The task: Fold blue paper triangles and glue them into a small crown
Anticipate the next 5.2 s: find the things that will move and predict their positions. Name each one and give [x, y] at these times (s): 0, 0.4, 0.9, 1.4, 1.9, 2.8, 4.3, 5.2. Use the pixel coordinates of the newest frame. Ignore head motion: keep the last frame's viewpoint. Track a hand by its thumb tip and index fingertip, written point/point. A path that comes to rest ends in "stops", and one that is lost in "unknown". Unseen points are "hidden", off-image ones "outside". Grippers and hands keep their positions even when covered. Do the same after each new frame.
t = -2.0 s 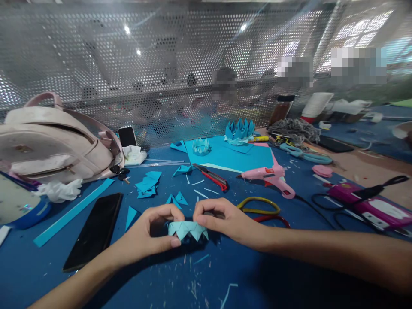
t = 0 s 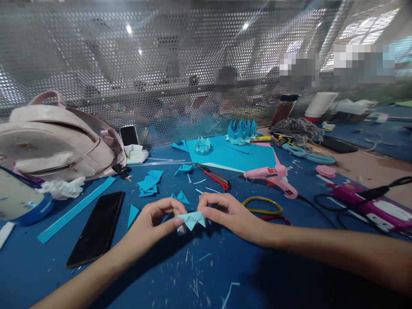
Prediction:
left hand: [187, 216]/[185, 221] [190, 225]/[187, 231] [182, 214]/[182, 224] [189, 227]/[193, 219] [181, 215]/[184, 216] [193, 233]/[193, 240] [187, 246]/[182, 199] [183, 231]/[182, 237]
right hand: [199, 207]/[204, 221] [199, 210]/[199, 226] [197, 214]/[198, 217] [195, 215]/[204, 226] [199, 202]/[197, 217] [195, 225]/[196, 224] [199, 251]/[185, 204] [275, 209]/[282, 218]

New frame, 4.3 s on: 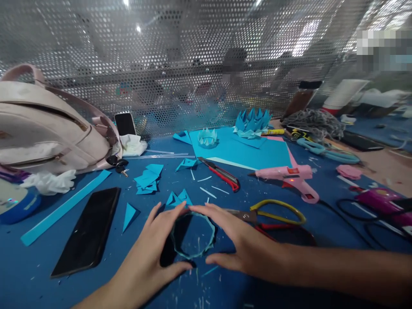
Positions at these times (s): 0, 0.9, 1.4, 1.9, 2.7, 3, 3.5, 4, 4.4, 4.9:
light blue paper crown ring: [192, 234] [195, 234] [181, 219] [177, 214] [176, 213] [175, 215] [176, 214] [176, 214] stops
pink hot glue gun: [291, 175] [291, 175] [291, 172] [246, 199] [227, 197] [232, 203] [233, 207] [234, 205] stops
left hand: [191, 258]/[187, 204] [189, 245]/[187, 253] [171, 223]/[173, 234] [169, 215]/[174, 228] [169, 215]/[176, 229] [169, 213]/[175, 230] [169, 216]/[172, 233] [169, 217]/[173, 236] [169, 217]/[173, 236] [171, 220]/[174, 239]
right hand: [206, 266]/[190, 208] [305, 223]/[313, 234] [281, 184]/[289, 187] [230, 220]/[230, 215] [216, 214]/[226, 229] [221, 220]/[222, 229] [224, 222]/[237, 246] [226, 220]/[242, 249] [226, 217]/[243, 247] [228, 221]/[246, 251]

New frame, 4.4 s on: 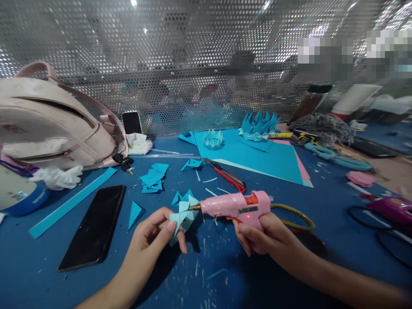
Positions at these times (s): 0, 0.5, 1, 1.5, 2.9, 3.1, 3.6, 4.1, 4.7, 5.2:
light blue paper crown ring: [184, 215] [186, 217] [187, 218] [186, 216] [181, 211] [182, 210] [182, 210] [184, 219] [187, 238] [178, 225]
pink hot glue gun: [245, 207] [246, 208] [249, 208] [252, 208] [251, 206] [259, 200] [255, 201] [259, 198] stops
left hand: [177, 217]/[180, 237] [180, 220]/[182, 240] [180, 221]/[182, 241] [179, 220]/[183, 238] [174, 216]/[180, 227] [175, 216]/[180, 228] [175, 217]/[180, 227] [171, 210]/[171, 228] [172, 214]/[176, 221] [165, 204]/[173, 204]
right hand: [236, 220]/[252, 251] [238, 224]/[254, 256] [241, 225]/[253, 255] [243, 223]/[255, 253] [240, 221]/[253, 247] [244, 213]/[255, 241] [242, 214]/[254, 242] [245, 212]/[255, 240] [245, 211]/[257, 239] [243, 211]/[247, 231]

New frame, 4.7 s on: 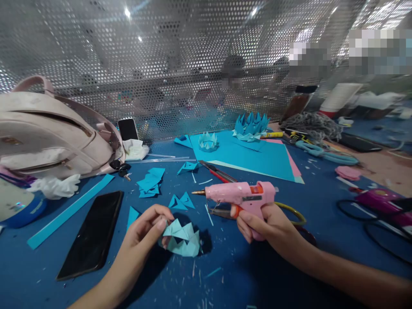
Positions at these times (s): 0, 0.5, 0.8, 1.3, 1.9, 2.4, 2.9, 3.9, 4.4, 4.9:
light blue paper crown ring: [182, 239] [174, 226] [169, 224] [162, 231] [166, 239] [168, 248] [168, 249] [168, 248] [185, 260] [197, 268]
pink hot glue gun: [248, 196] [248, 195] [247, 196] [244, 204] [236, 221] [237, 226] [237, 226] [237, 221] [240, 198] [237, 204]
left hand: [167, 216]/[172, 223] [160, 207]/[168, 207] [168, 228]/[168, 202] [167, 220]/[163, 213] [172, 219]/[164, 216] [173, 220]/[167, 218] [173, 220]/[167, 218] [171, 217]/[165, 217] [185, 229]/[179, 226] [198, 234]/[188, 231]
right hand: [234, 209]/[249, 236] [233, 209]/[239, 228] [234, 210]/[247, 236] [232, 219]/[231, 229] [225, 239]/[228, 244] [227, 243]/[214, 236] [227, 243]/[221, 248] [228, 240]/[238, 248] [233, 209]/[214, 226] [234, 211]/[219, 239]

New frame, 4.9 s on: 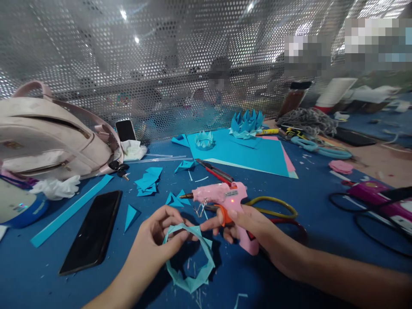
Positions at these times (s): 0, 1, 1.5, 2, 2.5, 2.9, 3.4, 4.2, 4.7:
light blue paper crown ring: [189, 257] [193, 265] [193, 267] [193, 269] [195, 271] [197, 273] [197, 275] [198, 274] [178, 261]
pink hot glue gun: [227, 197] [226, 202] [225, 202] [225, 202] [225, 204] [225, 203] [225, 204] [225, 205] [234, 189]
left hand: [191, 227]/[182, 225] [195, 230]/[185, 227] [196, 230]/[186, 229] [197, 232]/[186, 230] [199, 238]/[186, 232] [201, 245]/[188, 236] [202, 244]/[188, 237] [202, 242]/[189, 235] [183, 236]/[178, 220]
right hand: [223, 204]/[210, 232] [219, 213]/[209, 234] [218, 215]/[208, 235] [219, 216]/[208, 237] [219, 217]/[210, 236] [217, 216]/[215, 237] [217, 218]/[214, 241] [215, 218]/[213, 240] [224, 201]/[219, 219]

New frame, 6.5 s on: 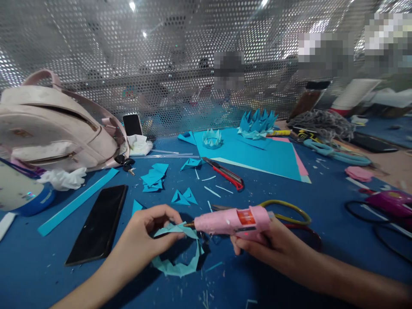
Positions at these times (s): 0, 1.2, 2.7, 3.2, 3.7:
pink hot glue gun: hidden [246, 224] [246, 215] [245, 219] [245, 220]

